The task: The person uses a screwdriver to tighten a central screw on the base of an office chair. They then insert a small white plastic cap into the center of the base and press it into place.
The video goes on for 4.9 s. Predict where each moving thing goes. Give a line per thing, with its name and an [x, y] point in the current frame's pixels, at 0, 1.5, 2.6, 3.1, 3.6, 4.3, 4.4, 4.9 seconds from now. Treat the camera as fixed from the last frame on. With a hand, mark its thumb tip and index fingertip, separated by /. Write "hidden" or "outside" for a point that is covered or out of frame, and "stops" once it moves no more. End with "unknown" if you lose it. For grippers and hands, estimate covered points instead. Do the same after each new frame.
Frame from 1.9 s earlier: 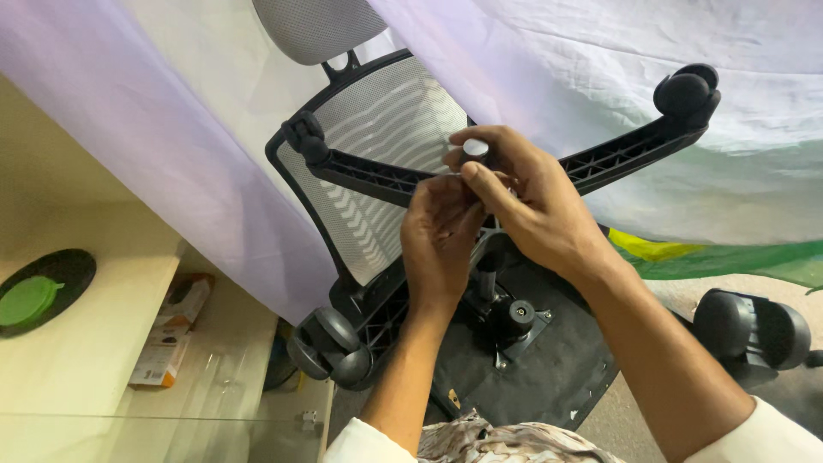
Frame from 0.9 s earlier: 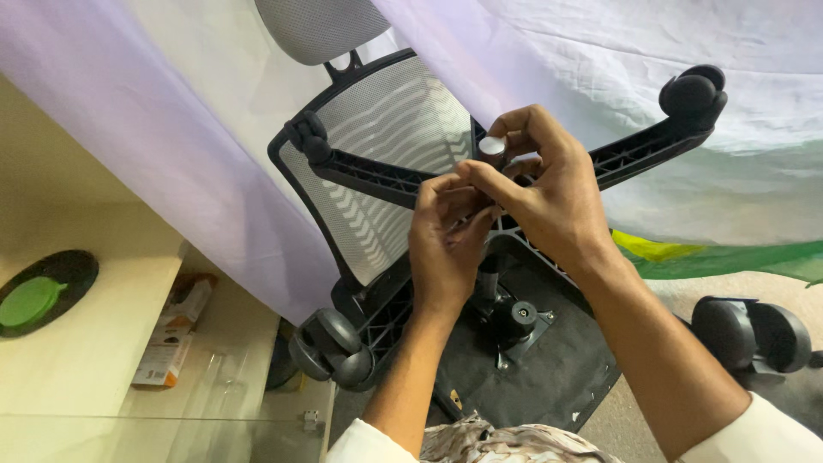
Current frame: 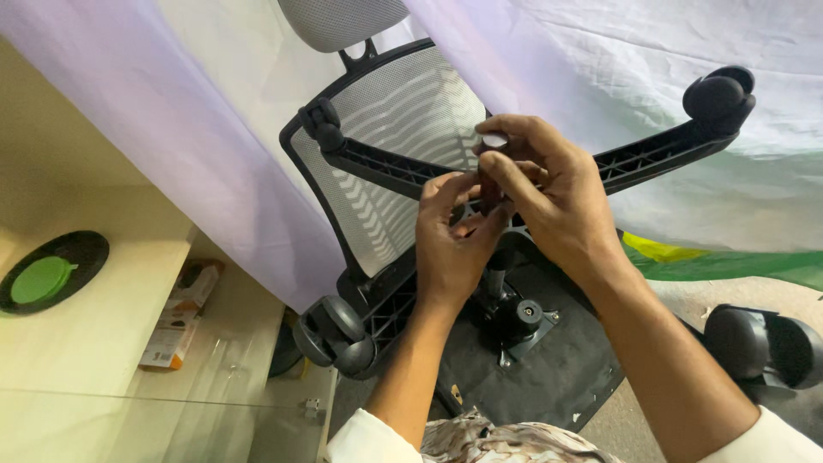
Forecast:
red and black screwdriver: [491, 170] [504, 159] [494, 171] [498, 168] [502, 160] stops
left hand: [503, 212]/[487, 179] [504, 205]/[502, 188] [508, 203]/[493, 180] [517, 218]/[499, 189] [510, 206]/[501, 181] [506, 203]/[499, 177] [507, 204]/[504, 185] [507, 204]/[498, 180]
right hand: [484, 159]/[481, 131] [484, 161]/[487, 134] [466, 170]/[483, 145] [470, 170]/[496, 144] [482, 161]/[498, 134] [483, 163]/[507, 131] [479, 160]/[499, 127] [483, 156]/[502, 124]

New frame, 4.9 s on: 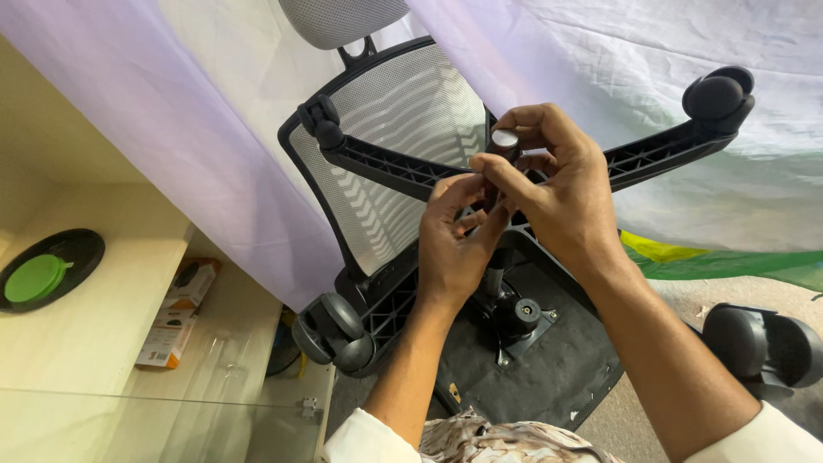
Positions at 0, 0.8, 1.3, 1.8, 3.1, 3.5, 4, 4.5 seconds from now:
red and black screwdriver: [502, 154] [494, 159] [499, 163] [490, 170] [488, 164] [502, 151] [499, 155] [508, 151]
right hand: [482, 157]/[500, 125] [491, 149]/[487, 118] [509, 147]/[487, 121] [488, 156]/[477, 124] [498, 158]/[480, 120] [487, 157]/[491, 117] [486, 161]/[497, 119] [477, 157]/[495, 123]

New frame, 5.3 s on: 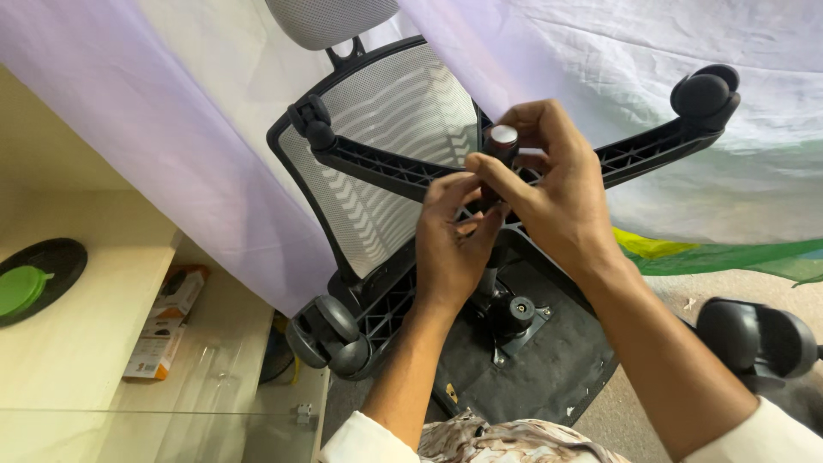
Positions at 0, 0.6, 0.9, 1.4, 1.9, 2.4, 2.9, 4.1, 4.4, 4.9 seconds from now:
red and black screwdriver: [499, 154] [501, 151] [482, 160] [486, 157] [501, 145] [496, 153] [479, 158] [490, 161] stops
left hand: [502, 208]/[491, 177] [504, 206]/[494, 171] [482, 196]/[472, 167] [484, 196]/[477, 173] [488, 201]/[481, 180] [512, 212]/[488, 180] [501, 209]/[477, 179] [493, 201]/[491, 176] [495, 201]/[481, 179] [500, 205]/[485, 185]
right hand: [468, 155]/[498, 115] [473, 153]/[487, 126] [485, 152]/[480, 112] [500, 146]/[493, 115] [469, 145]/[516, 117] [461, 159]/[495, 133] [468, 164]/[462, 127] [499, 149]/[486, 118] [469, 170]/[486, 139] [471, 173]/[496, 133]

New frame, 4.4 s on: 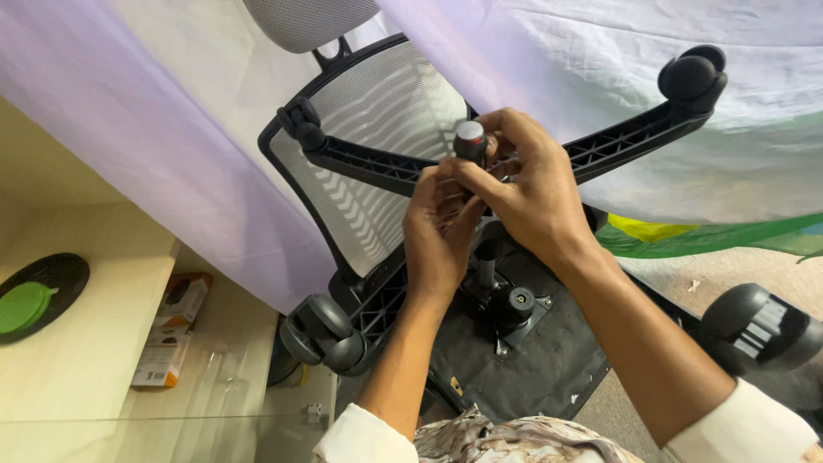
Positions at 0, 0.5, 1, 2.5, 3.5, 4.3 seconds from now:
black wheeled chair base: [490, 193] [491, 195] [492, 195] [517, 220] [504, 213] [498, 213]
left hand: [484, 195]/[470, 173] [490, 199]/[475, 179] [484, 193]/[479, 168] [490, 193]/[476, 169] [490, 187]/[462, 172] [497, 176]/[475, 161]
right hand: [455, 166]/[472, 133] [457, 168]/[481, 126] [481, 155]/[457, 116] [474, 155]/[486, 113] [472, 160]/[488, 117] [470, 140]/[479, 99]

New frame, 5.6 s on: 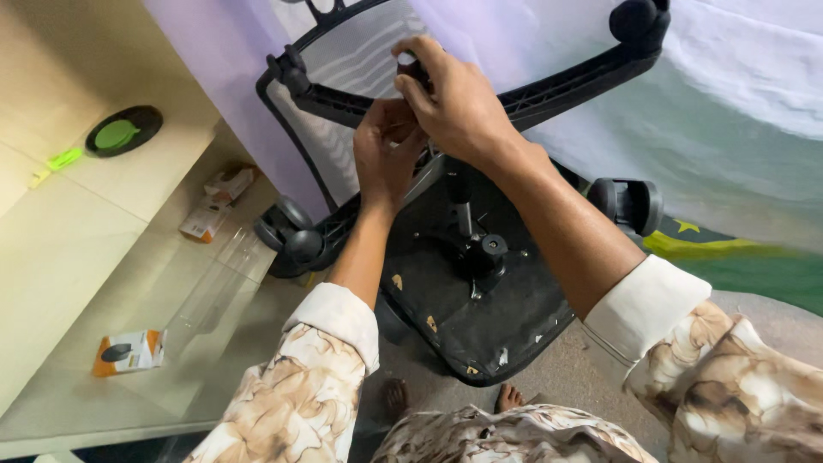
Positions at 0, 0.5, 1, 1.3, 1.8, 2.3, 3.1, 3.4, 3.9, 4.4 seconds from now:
red and black screwdriver: [411, 77] [416, 91] [439, 84] [434, 85] [446, 82] [449, 88] [451, 94] [454, 95] [459, 95] [450, 98]
black wheeled chair base: [435, 135] [434, 141] [450, 140] [445, 134] [449, 137] [453, 140] stops
left hand: [431, 121]/[417, 107] [430, 136]/[424, 114] [444, 140]/[436, 119] [415, 100]/[410, 87] [448, 72]/[450, 48] [465, 71]/[465, 48] [462, 83]/[463, 56] [458, 84]/[464, 59] [462, 76]/[468, 52] [448, 76]/[453, 49]
right hand: [399, 83]/[401, 52] [411, 87]/[410, 52] [416, 91]/[444, 63] [426, 109]/[438, 86] [437, 121]/[444, 106] [439, 122]/[439, 112] [434, 125]/[453, 115] [438, 130]/[447, 122] [429, 128]/[452, 117] [443, 140]/[452, 120]

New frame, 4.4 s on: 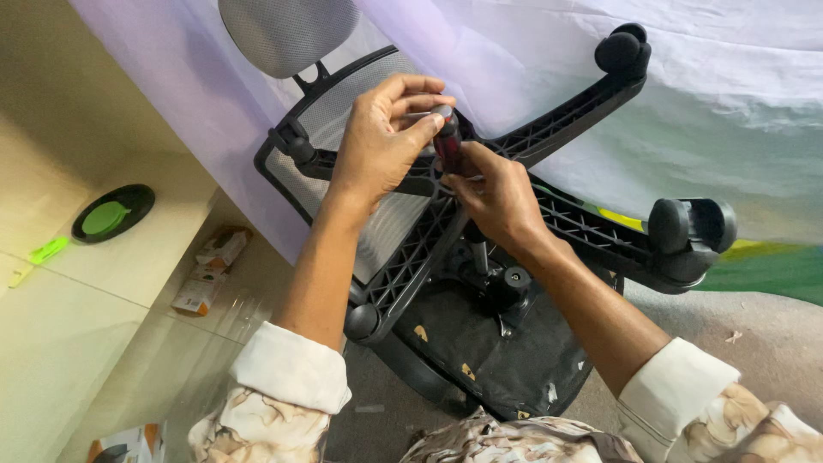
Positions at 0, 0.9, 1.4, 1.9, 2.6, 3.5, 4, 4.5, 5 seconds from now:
left hand: [442, 117]/[445, 89] [454, 119]/[447, 96] [452, 126]/[450, 98] [458, 135]/[450, 113] [449, 129]/[448, 116] [447, 125]/[450, 97] [443, 127]/[444, 92] [450, 128]/[450, 111] [445, 126]/[442, 110]

